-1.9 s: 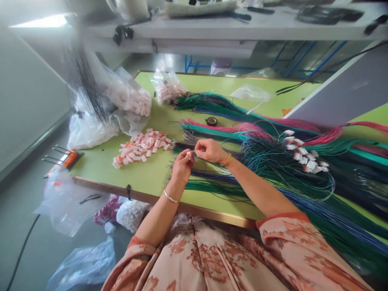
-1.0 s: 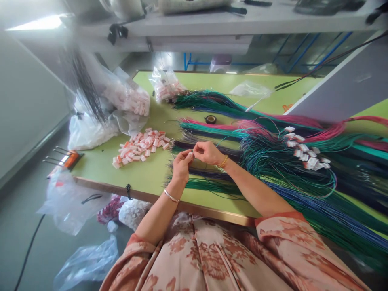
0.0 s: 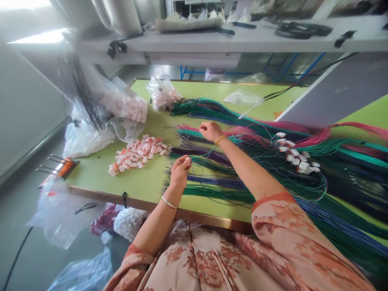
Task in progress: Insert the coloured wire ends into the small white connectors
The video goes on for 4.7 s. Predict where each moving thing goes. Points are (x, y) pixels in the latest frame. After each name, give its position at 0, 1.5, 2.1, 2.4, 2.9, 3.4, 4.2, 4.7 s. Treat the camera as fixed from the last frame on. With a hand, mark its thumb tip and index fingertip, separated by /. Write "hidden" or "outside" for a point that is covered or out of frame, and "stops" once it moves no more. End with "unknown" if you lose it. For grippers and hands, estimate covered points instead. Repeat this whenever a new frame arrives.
small white and orange connector: (187, 160) (189, 159) (188, 159) (189, 160) (190, 161) (190, 161) (274, 115) (272, 137)
thin pink wire: hidden (212, 134) (220, 143) (220, 143) (220, 142) (220, 143) (249, 127) (252, 131)
right hand: (201, 131)/(199, 132) (189, 145)/(190, 145) (196, 159)/(197, 160) (196, 159)/(197, 160) (197, 160)/(197, 162) (197, 161)/(196, 163) (262, 132)/(257, 121) (269, 140)/(270, 139)

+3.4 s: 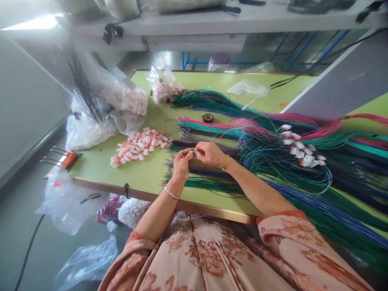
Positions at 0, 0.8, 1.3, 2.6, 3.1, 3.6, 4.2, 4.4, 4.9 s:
small white and orange connector: (190, 154) (279, 105) (276, 129) stops
thin pink wire: (221, 135) (252, 118) (255, 123) hidden hidden hidden hidden hidden hidden
left hand: (193, 153)/(191, 151) (185, 148)/(185, 145) (184, 147)/(187, 146) (203, 168)/(206, 165) (198, 174)/(201, 170) (174, 163)/(177, 159) (140, 160)/(142, 152) (141, 160)/(143, 154) (153, 163)/(152, 161)
right hand: (197, 153)/(196, 155) (265, 122)/(260, 111) (272, 131)/(274, 130) (208, 152)/(209, 154) (209, 153)/(209, 155) (208, 152)/(206, 150) (188, 180)/(189, 180) (190, 182)/(188, 182) (174, 181)/(174, 181)

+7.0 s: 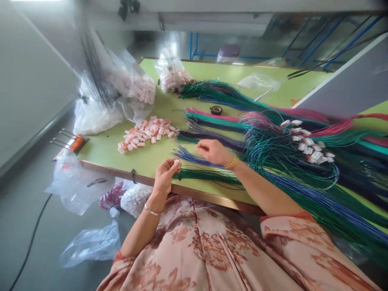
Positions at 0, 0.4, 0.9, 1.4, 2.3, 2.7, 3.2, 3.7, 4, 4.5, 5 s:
thin blue wire: hidden hidden (185, 148) (187, 158) (186, 159) (186, 160) (197, 161) stops
right hand: (196, 152)/(196, 155) (197, 156)/(197, 157) (188, 151)/(188, 152) (188, 162)/(190, 162) (187, 164)/(188, 164) (187, 165)/(189, 166) (202, 141)/(202, 143) (201, 140)/(200, 142) (198, 141)/(198, 142) (198, 144)/(197, 143) (195, 141)/(194, 143)

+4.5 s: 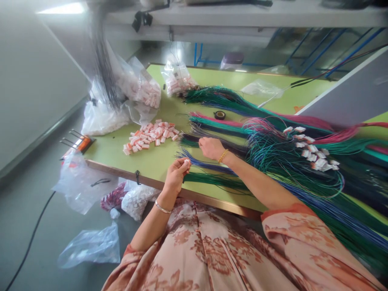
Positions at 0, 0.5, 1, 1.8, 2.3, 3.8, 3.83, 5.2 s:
small white and orange connector: (187, 162) (187, 162) (187, 161) (188, 158) (189, 158) (190, 159) (190, 159) (191, 155)
thin black wire: hidden (197, 142) (199, 137) (193, 158) (194, 160) hidden hidden hidden
thin grey wire: hidden hidden hidden hidden hidden (195, 131) (195, 131) (197, 157)
right hand: (202, 147)/(201, 147) (199, 145)/(198, 146) (201, 141)/(203, 143) (194, 158)/(197, 162) (196, 163)/(200, 166) (198, 134)/(197, 135) (198, 133)/(197, 134) (199, 160)/(202, 161)

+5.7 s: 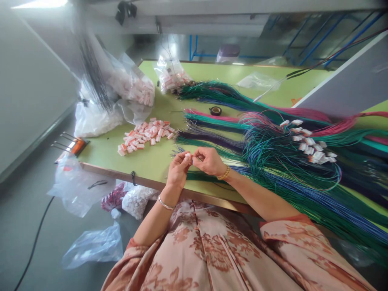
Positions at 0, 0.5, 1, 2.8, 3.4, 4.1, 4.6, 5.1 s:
thin grey wire: (192, 157) (192, 157) (201, 157) hidden hidden hidden hidden hidden
thin teal wire: hidden hidden hidden (204, 119) (187, 123) (196, 150) stops
left hand: (190, 155)/(188, 154) (192, 155)/(189, 155) (191, 151)/(189, 151) (191, 152)/(190, 152) (191, 150)/(189, 150) (193, 148)/(190, 147) stops
right hand: (192, 159)/(196, 162) (193, 161)/(195, 165) (214, 127)/(212, 128) (206, 123)/(207, 124) (188, 129)/(189, 130) (197, 153)/(199, 153) stops

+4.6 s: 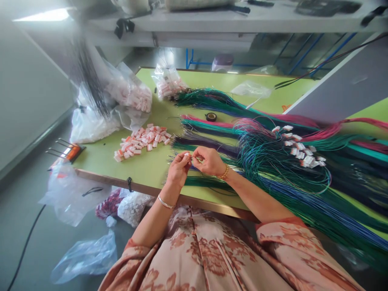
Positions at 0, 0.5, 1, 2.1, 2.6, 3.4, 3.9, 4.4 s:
small white and orange connector: (187, 155) (188, 155) (188, 153) (189, 153) (189, 151) (194, 144) stops
thin teal wire: (192, 156) (191, 155) (200, 155) (201, 154) (201, 153) hidden hidden hidden
thin pink wire: hidden hidden hidden (200, 121) (192, 126) (201, 141) stops
left hand: (190, 155)/(188, 154) (191, 154)/(188, 153) (191, 151)/(189, 151) (191, 152)/(189, 153) (191, 150)/(190, 150) (197, 141)/(194, 140) stops
right hand: (193, 159)/(195, 161) (191, 157)/(194, 161) (206, 132)/(204, 134) (201, 124)/(199, 124) (194, 130)/(194, 131) (202, 143)/(204, 146) (201, 145)/(202, 147) (200, 144)/(200, 146)

